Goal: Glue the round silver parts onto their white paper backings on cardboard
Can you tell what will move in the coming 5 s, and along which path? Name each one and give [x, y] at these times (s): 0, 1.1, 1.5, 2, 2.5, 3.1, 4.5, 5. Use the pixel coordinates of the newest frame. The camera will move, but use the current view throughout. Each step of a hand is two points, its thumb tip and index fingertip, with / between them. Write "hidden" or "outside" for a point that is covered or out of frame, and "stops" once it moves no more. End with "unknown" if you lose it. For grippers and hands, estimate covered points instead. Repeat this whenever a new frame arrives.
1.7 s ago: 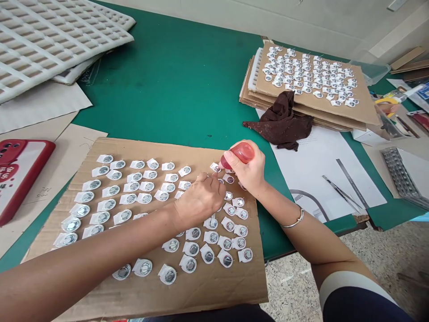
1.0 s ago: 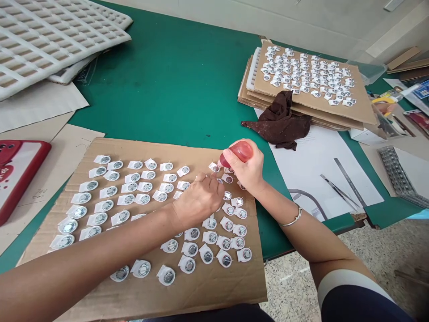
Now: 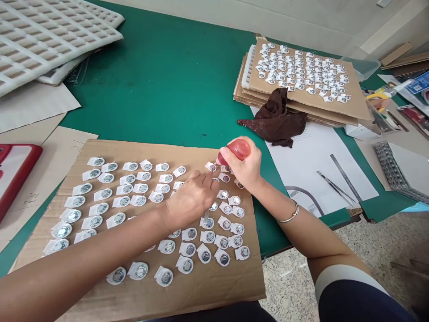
red glue squeeze bottle: [234, 151] [237, 153] [246, 155] [241, 157] [239, 159] hidden [236, 162] [235, 162]
metal tweezers: [208, 206] [196, 185] [194, 176] [193, 177] [193, 176] [191, 175] stops
left hand: [204, 188]/[210, 192] [208, 178]/[210, 183] [205, 175]/[210, 178] [204, 176]/[210, 179] [206, 175]/[210, 179] [208, 174]/[209, 178] stops
right hand: [221, 149]/[231, 149] [220, 153]/[232, 152] [234, 149]/[241, 151] [228, 154]/[236, 153] [226, 157]/[236, 155] unknown

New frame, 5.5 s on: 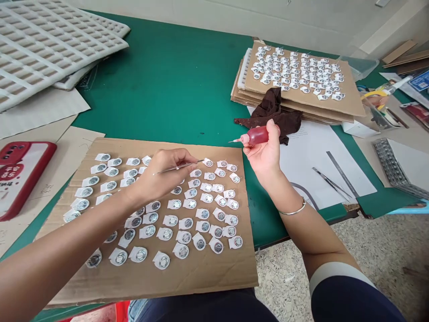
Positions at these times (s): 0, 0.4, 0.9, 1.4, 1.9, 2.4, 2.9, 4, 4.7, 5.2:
red glue squeeze bottle: [256, 136] [251, 141] [245, 146] [227, 158] [224, 160] [224, 158] [224, 159] [228, 158] [226, 159] [245, 167]
metal tweezers: [178, 167] [190, 194] [200, 202] [210, 211] [210, 211] [208, 210] [209, 210] [209, 212] [192, 187] [190, 184]
left hand: [198, 166]/[200, 165] [205, 188]/[210, 187] [204, 194]/[208, 198] [212, 197]/[212, 198] [212, 197]/[212, 200] [212, 198]/[212, 200] [211, 198]/[212, 199] [208, 197]/[211, 199] [204, 184]/[204, 190] [203, 184]/[207, 186]
right hand: [272, 121]/[260, 132] [256, 127]/[248, 137] [240, 136]/[242, 137] [211, 157]/[223, 154] [209, 161]/[221, 155] [208, 160]/[221, 153] [209, 159]/[221, 153] [211, 159]/[224, 153] [208, 164]/[222, 155] [234, 167]/[237, 163]

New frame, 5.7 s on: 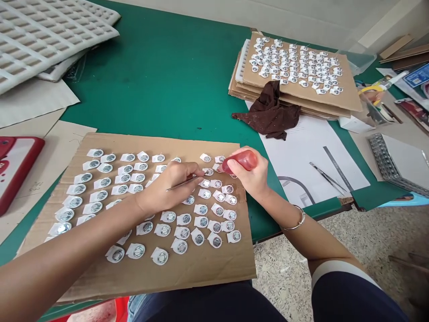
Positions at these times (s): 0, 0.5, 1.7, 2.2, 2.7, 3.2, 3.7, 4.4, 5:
red glue squeeze bottle: [239, 162] [237, 163] [237, 166] [237, 162] [236, 164] [234, 165] [245, 155] [246, 150] [224, 165]
metal tweezers: [184, 182] [184, 183] hidden [183, 184] [184, 183] [183, 183] [186, 180] [185, 207] [195, 219]
right hand: [229, 161]/[233, 158] [227, 163]/[232, 158] [224, 167]/[230, 162] [227, 163]/[231, 159] [225, 164]/[229, 161] [223, 165]/[228, 160] [245, 148]/[244, 148] [247, 135]/[243, 146] [208, 164]/[220, 161]

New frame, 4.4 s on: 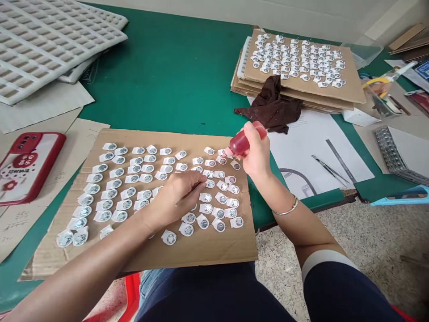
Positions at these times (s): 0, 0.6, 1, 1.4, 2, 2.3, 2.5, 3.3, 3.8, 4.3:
red glue squeeze bottle: [247, 140] [225, 153] [222, 156] [221, 155] [221, 155] [222, 155] [223, 154] [226, 152] [228, 155] [242, 173]
metal tweezers: [190, 192] [200, 205] [203, 212] [202, 212] [203, 211] [203, 211] [202, 211] [200, 206] [197, 201] [187, 187]
left hand: [204, 185]/[208, 185] [200, 194]/[207, 196] [202, 194]/[207, 199] [201, 194]/[208, 198] [201, 195]/[208, 198] [202, 196]/[208, 198] [202, 195]/[208, 198] [201, 193]/[208, 197] [204, 191]/[210, 192] [201, 184]/[204, 186]
right hand: [247, 124]/[243, 136] [211, 152]/[222, 149] [207, 158]/[217, 151] [207, 157]/[217, 151] [207, 156]/[217, 150] [208, 155]/[218, 149] [208, 154]/[219, 148] [208, 157]/[221, 150] [208, 160]/[222, 152] [238, 171]/[242, 166]

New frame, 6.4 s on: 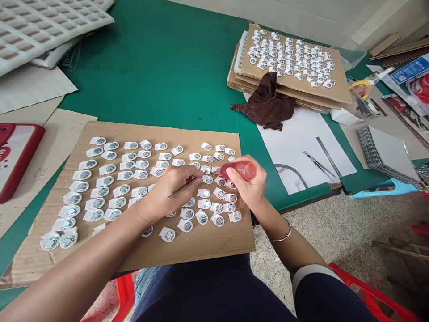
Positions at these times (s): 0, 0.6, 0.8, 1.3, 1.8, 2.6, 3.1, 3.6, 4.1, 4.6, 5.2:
red glue squeeze bottle: [238, 170] [238, 168] [238, 169] [236, 170] [233, 171] [243, 141] [242, 148] [230, 158] [225, 161] stops
metal tweezers: hidden [183, 184] [183, 184] [182, 180] [184, 176] [177, 203] [186, 204] [199, 220] stops
right hand: [227, 170]/[233, 165] [230, 169]/[234, 164] [229, 169]/[233, 164] [226, 170]/[230, 166] [223, 171]/[230, 164] [245, 131]/[237, 140] [244, 135]/[238, 144] [220, 154]/[226, 153] [211, 161]/[221, 156] stops

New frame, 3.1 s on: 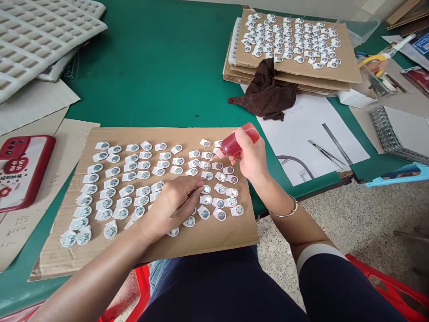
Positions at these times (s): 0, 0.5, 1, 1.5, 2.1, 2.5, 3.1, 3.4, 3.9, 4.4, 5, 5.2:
red glue squeeze bottle: [237, 141] [226, 153] [221, 156] [221, 156] [221, 154] [223, 154] [225, 154] [225, 155] [224, 162] [243, 174] [237, 173] [237, 174]
metal tweezers: [186, 200] [200, 216] [201, 216] [201, 217] [201, 217] [201, 217] [201, 216] [201, 216] [200, 215] [186, 193] [184, 200] [184, 200]
left hand: [200, 191]/[206, 187] [201, 197]/[207, 199] [201, 197]/[206, 201] [202, 197]/[206, 199] [202, 197]/[206, 198] [201, 196]/[206, 197] [201, 196]/[207, 197] [201, 197]/[207, 197] [201, 198]/[207, 199] [199, 187]/[205, 191] [200, 189]/[199, 198] [199, 190]/[201, 196]
right hand: [237, 128]/[233, 138] [214, 149]/[222, 148] [207, 157]/[216, 152] [206, 159]/[216, 151] [207, 157]/[217, 150] [208, 155]/[219, 149] [209, 157]/[221, 150] [209, 159]/[221, 151] [206, 171]/[217, 158] [234, 174]/[244, 160] [226, 173]/[234, 166] [225, 173]/[234, 166]

